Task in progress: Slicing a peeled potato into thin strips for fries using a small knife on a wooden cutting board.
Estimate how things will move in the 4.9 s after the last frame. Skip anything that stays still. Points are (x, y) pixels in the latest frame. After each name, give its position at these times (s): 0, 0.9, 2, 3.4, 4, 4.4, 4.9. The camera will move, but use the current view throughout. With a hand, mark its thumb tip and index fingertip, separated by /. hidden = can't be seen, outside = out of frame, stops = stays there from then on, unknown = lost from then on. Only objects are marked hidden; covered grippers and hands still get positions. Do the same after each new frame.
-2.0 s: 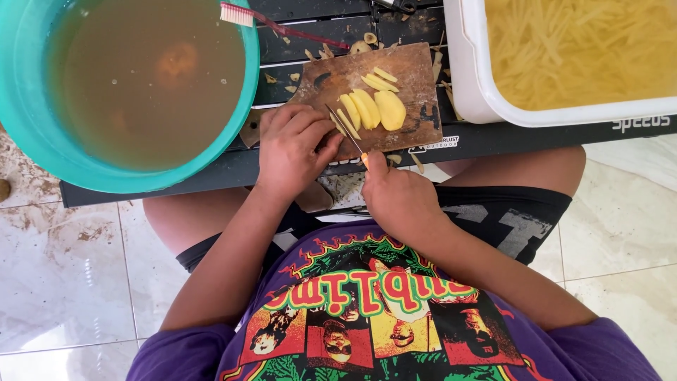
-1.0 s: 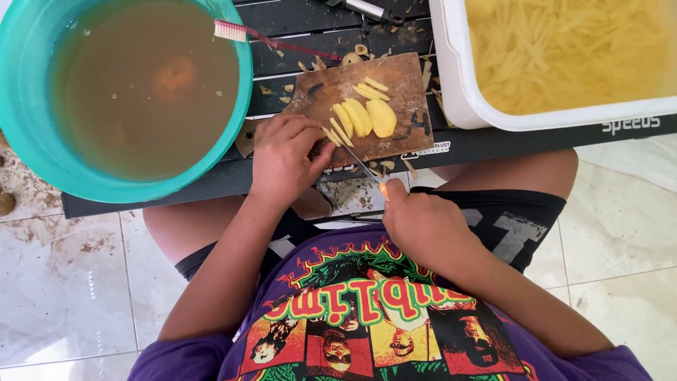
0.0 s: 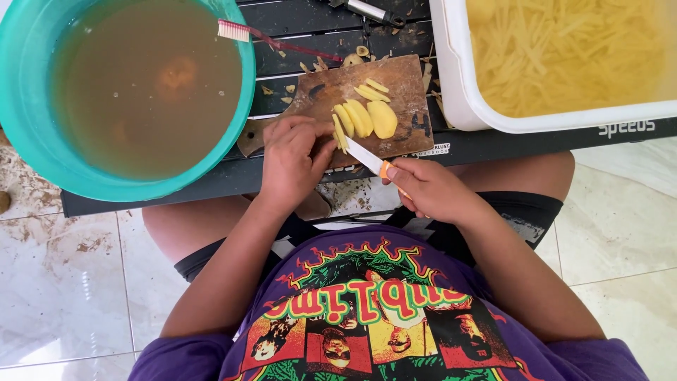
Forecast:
small knife with orange handle: (377, 164) (417, 120) (362, 153) (358, 153) (356, 153) (355, 153) (346, 144)
bunch of thin potato strips: (340, 133) (386, 86) stops
peeled potato slice: (345, 120) (344, 124) (333, 137) stops
left hand: (335, 140)/(331, 131) (341, 127)/(341, 113) (332, 142)/(330, 140) stops
right hand: (393, 172)/(393, 193) (426, 144)/(429, 123) (380, 188)/(378, 160) (375, 189)/(368, 156) (374, 189)/(364, 158) (374, 191)/(364, 158) (364, 181)/(353, 148)

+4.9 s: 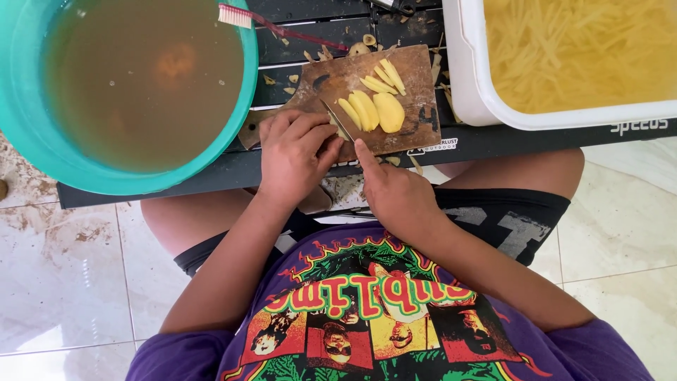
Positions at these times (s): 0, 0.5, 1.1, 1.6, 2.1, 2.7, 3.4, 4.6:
small knife with orange handle: (350, 138) (362, 152) (358, 149) (357, 149) (349, 140) (366, 161) (388, 158) (425, 111)
peeled potato slice: (338, 126) (339, 127) (338, 128) (338, 128) (337, 125) (337, 125) (339, 125) (390, 76)
left hand: (339, 134)/(335, 132) (340, 134)/(333, 132) (340, 136)/(333, 129) (340, 135)/(334, 132) (337, 132)/(333, 132) (335, 134)/(332, 131) (337, 135)/(330, 132) (334, 141)/(331, 117)
right hand: (368, 176)/(357, 142) (383, 192)/(372, 157) (376, 187)/(368, 154) (375, 187)/(365, 153) (367, 176)/(358, 143) (391, 205)/(376, 169) (409, 186)/(400, 156) (443, 145)/(440, 118)

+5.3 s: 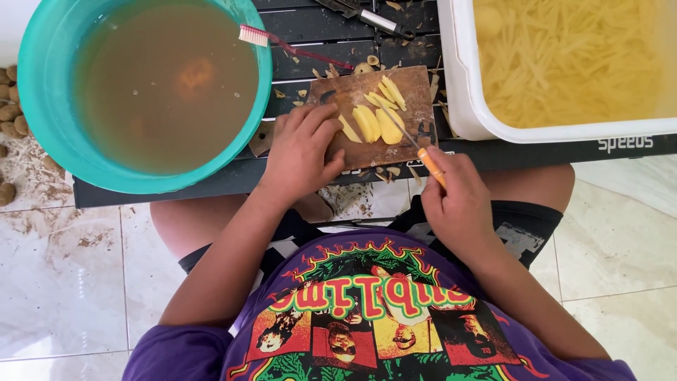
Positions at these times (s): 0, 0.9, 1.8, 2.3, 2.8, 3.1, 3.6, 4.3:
small knife with orange handle: (414, 143) (368, 159) (362, 158) (358, 155) (363, 165) (367, 163) (362, 163) (362, 159)
left hand: (340, 153)/(339, 126) (342, 149)/(339, 137) (341, 144)/(338, 142) stops
right hand: (431, 176)/(431, 148) (384, 195)/(380, 166) (378, 190)/(373, 162) (377, 190)/(367, 163) (383, 201)/(372, 174) (385, 198)/(380, 170) (379, 197)/(373, 171) (379, 196)/(372, 166)

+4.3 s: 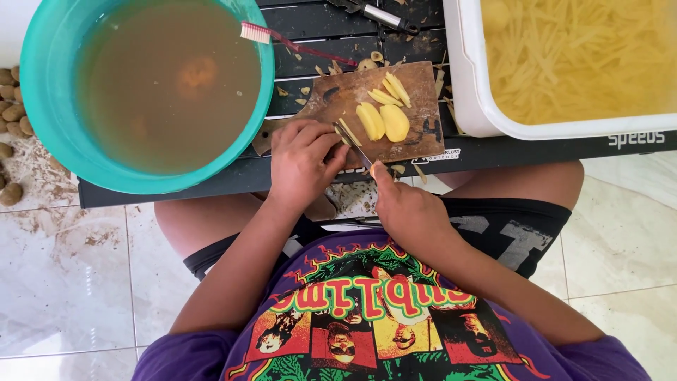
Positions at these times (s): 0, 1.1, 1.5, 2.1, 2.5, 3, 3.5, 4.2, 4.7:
small knife with orange handle: (366, 158) (365, 167) (380, 165) (382, 160) (422, 128) (433, 119) (421, 142) (372, 156) (376, 158)
peeled potato slice: (343, 135) (342, 138) (340, 135) (344, 132) (396, 83) (396, 91) stops
peeled potato slice: (366, 123) (366, 123) (366, 123) (366, 123) (366, 123) (366, 123) (356, 127) (347, 137) (346, 135)
left hand: (345, 142)/(339, 142) (346, 153)/(348, 142) (340, 154)/(329, 127) (339, 149)/(335, 137) (341, 154)/(333, 128) (344, 152)/(339, 128) (352, 147)/(348, 125) (350, 150)/(339, 122) (345, 150)/(328, 133)
right hand: (384, 195)/(377, 165) (384, 196)/(376, 174) (400, 195)/(397, 174) (407, 169)/(397, 159) (440, 159)/(440, 139) (447, 155)/(449, 131) (435, 175)/(438, 153) (389, 190)/(387, 169) (393, 190)/(391, 168)

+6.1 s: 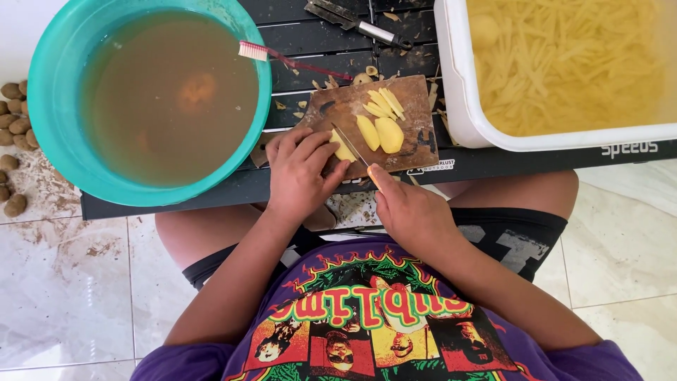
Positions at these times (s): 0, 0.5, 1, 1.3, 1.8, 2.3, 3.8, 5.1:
left hand: (347, 158)/(338, 146) (348, 157)/(337, 145) (348, 154)/(336, 144) (347, 155)/(337, 145) (345, 156)/(336, 146) (345, 158)/(347, 134) (345, 159)/(333, 147) (342, 155)/(333, 147)
right hand: (378, 195)/(374, 167) (379, 199)/(371, 172) (378, 197)/(366, 169) (384, 207)/(372, 179) (383, 204)/(379, 177) (384, 206)/(374, 181) (383, 203)/(380, 176) (371, 201)/(362, 170)

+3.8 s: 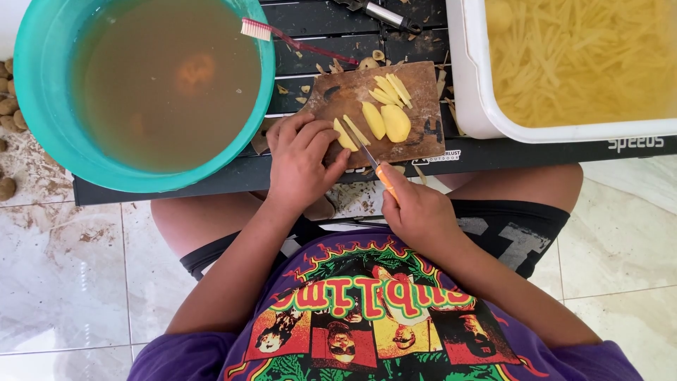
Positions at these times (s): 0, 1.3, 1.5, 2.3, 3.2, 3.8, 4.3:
right hand: (387, 194)/(386, 166) (375, 192)/(367, 160) (382, 202)/(380, 170) (382, 198)/(376, 166) (379, 197)/(369, 167) (376, 199)/(373, 165) (380, 198)/(377, 165)

